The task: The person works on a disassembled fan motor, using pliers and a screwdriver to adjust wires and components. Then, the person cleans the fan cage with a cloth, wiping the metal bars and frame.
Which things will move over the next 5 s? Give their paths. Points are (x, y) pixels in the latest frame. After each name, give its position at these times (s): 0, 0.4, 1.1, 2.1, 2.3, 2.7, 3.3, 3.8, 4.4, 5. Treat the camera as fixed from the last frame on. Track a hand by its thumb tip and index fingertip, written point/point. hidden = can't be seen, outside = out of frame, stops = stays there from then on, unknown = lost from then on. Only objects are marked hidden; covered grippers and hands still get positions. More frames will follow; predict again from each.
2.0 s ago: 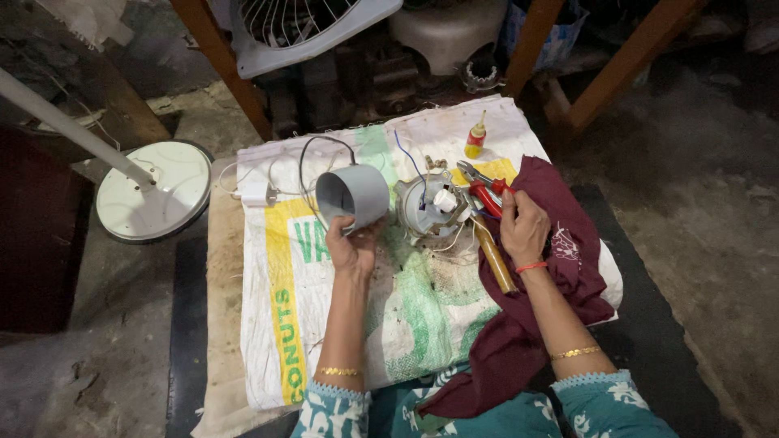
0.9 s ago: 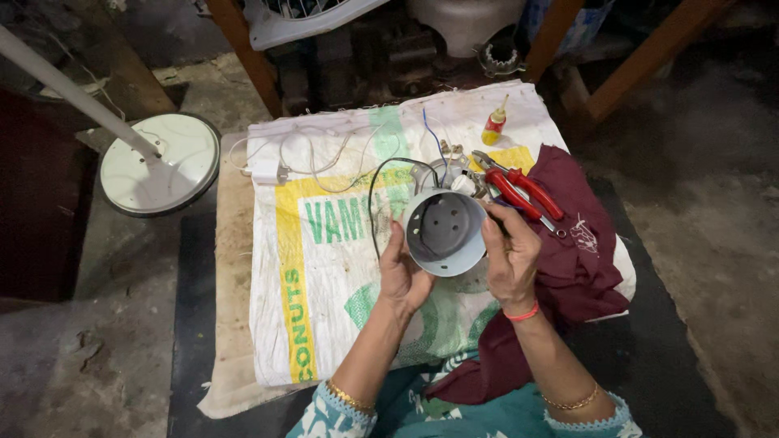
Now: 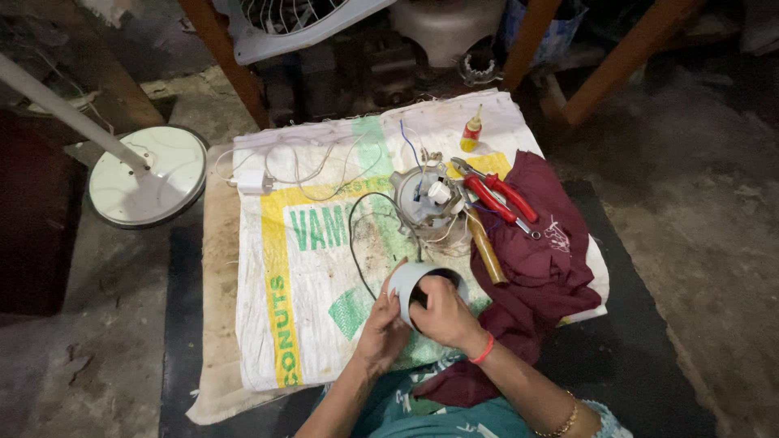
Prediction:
grey cylindrical motor cover: (424, 292) (414, 293) (411, 278) stops
black power cord: (352, 237) (332, 245) (299, 270) (298, 271) (298, 275) (298, 275) (296, 274) (302, 272) (302, 273) (304, 267)
left hand: (395, 298)/(407, 264) (396, 295)/(375, 256) (392, 262)/(395, 244) (410, 256)/(405, 253) (410, 258)/(405, 254) (410, 260)/(405, 258) (410, 260)/(402, 259) (409, 252)/(399, 251) (408, 244)/(399, 246) (413, 253)/(403, 250)
right hand: (409, 300)/(405, 288) (407, 303)/(408, 296) (403, 266)/(400, 254) (420, 249)/(427, 236) (417, 250)/(431, 233) (409, 251)/(415, 251) (418, 245)/(419, 241) (496, 224)/(530, 194) (413, 253)/(418, 251) (425, 246)/(425, 243)

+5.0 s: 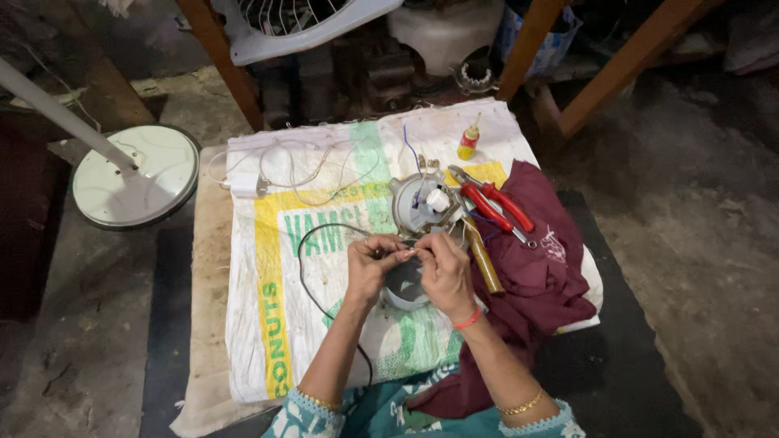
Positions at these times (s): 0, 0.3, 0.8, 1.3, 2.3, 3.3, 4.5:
grey cylindrical motor cover: (405, 281) (405, 281) (405, 281) (413, 272) (390, 268) stops
black power cord: (301, 268) (300, 266) (303, 261) (303, 271) (274, 284) stops
left hand: (409, 256)/(399, 253) (404, 251)/(395, 252) (406, 251)/(397, 252) (396, 256)/(389, 256) (369, 241)/(362, 244) stops
right hand: (423, 250)/(423, 246) (519, 201)/(521, 203) (547, 206)/(543, 206) (548, 209)/(544, 211) (543, 205)/(558, 193) (522, 205)/(523, 202) (499, 214)/(504, 215)

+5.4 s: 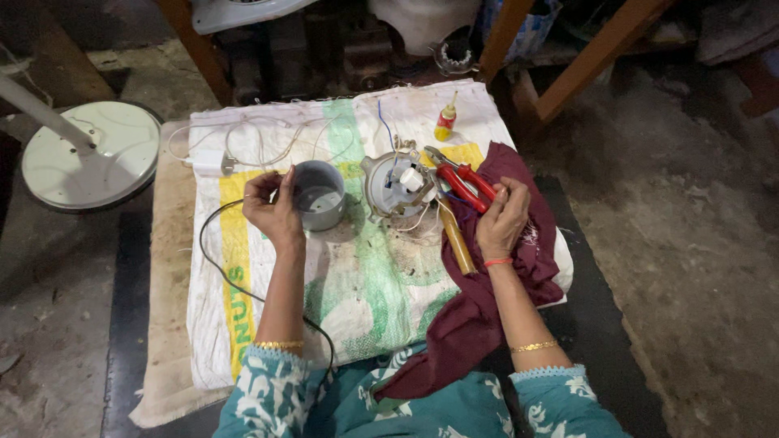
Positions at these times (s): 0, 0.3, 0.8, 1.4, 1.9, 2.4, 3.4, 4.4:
red-handled pliers: (460, 179) (457, 180) (453, 179) (444, 176) (445, 179) (450, 170) stops
silver wrench: hidden hidden hidden (455, 188) hidden hidden (467, 219) (418, 243)
left hand: (288, 170)/(272, 173) (330, 216)/(302, 213) (368, 210)/(350, 195) (393, 217)/(352, 189) (396, 210)/(347, 188) (399, 206)/(352, 188) (395, 197)/(361, 192) (400, 198)/(363, 192)
right hand: (503, 187)/(504, 183) (482, 191)/(495, 177) (468, 190)/(471, 181) (472, 190)/(476, 186) (454, 202)/(463, 202) (455, 200)/(463, 196) (477, 238)/(476, 238) (427, 262)/(424, 239)

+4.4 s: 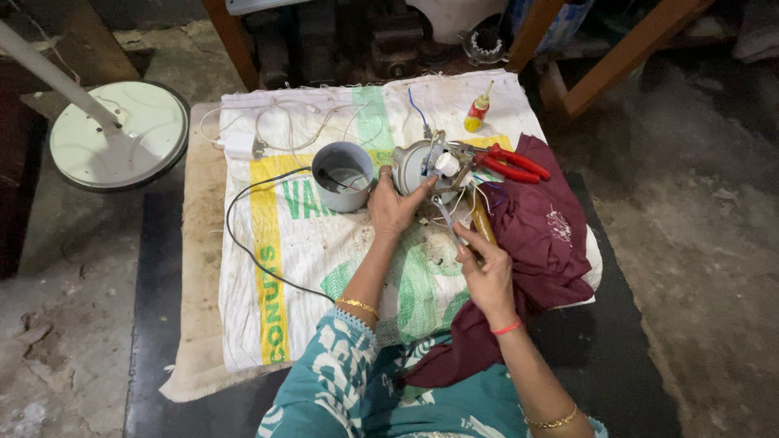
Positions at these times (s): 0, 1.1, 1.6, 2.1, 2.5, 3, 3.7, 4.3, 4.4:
silver wrench: (452, 227) (430, 239) (501, 177) (502, 150) (490, 161) (484, 188) (508, 147) (493, 122) (495, 124)
right hand: (460, 247)/(458, 223) (428, 260)/(433, 238) (510, 179)/(508, 180) (489, 157)/(488, 152) (483, 165)/(484, 169) (476, 178)/(483, 189) (488, 154)/(490, 155) (477, 148)/(486, 133) (477, 146)/(486, 134)

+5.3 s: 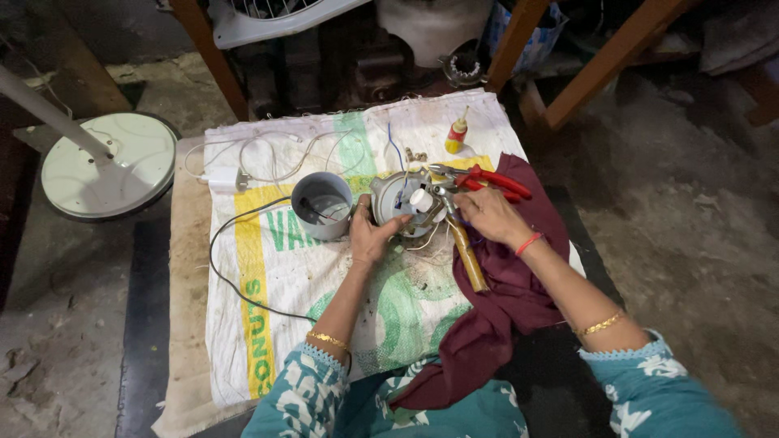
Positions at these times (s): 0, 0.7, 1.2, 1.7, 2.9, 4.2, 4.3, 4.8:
silver wrench: (467, 197) (472, 189) (484, 166) (482, 173) (481, 170) (482, 199) stops
left hand: (405, 220)/(383, 198) (404, 219)/(384, 203) (406, 221)/(386, 202) (404, 223)/(382, 197) (404, 214)/(373, 195) (395, 216)/(361, 195) (395, 216)/(368, 196) (411, 199)/(417, 181)
right hand: (455, 197)/(469, 215) (468, 188)/(470, 190) (464, 182)/(464, 180) (460, 184)/(462, 187) (480, 157)/(487, 154) (537, 182)/(564, 156) (511, 197)/(528, 174) (510, 207)/(513, 196)

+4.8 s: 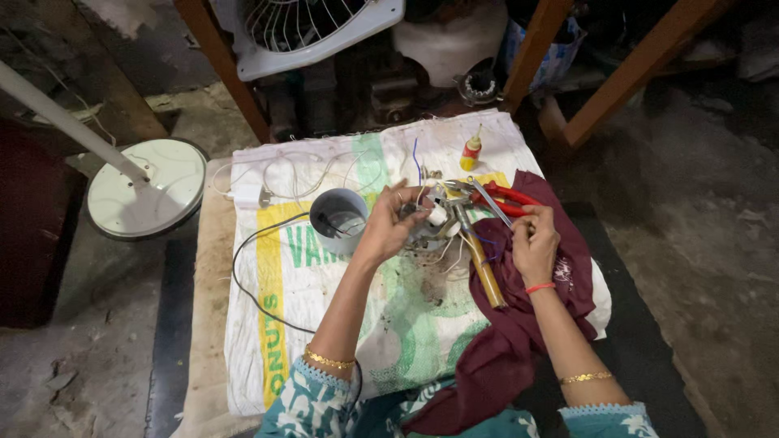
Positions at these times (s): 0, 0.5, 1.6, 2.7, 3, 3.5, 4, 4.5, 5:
wooden-handled hammer: (481, 264) (481, 264) (481, 264) (490, 249) (511, 171) (468, 291) (432, 292) (549, 261) (491, 215)
left hand: (423, 215)/(428, 197) (392, 202)/(395, 198) (391, 217)/(390, 218) (362, 245)/(328, 182) (356, 248)/(331, 188) (356, 246)/(332, 187) (359, 246)/(331, 188) stops
right hand: (524, 222)/(527, 210) (521, 220)/(524, 210) (519, 220)/(519, 213) (473, 230)/(481, 229) (504, 176)/(501, 166) (434, 292)/(434, 280) (408, 291)/(407, 285) (519, 238)/(526, 231) (503, 225)/(507, 220)

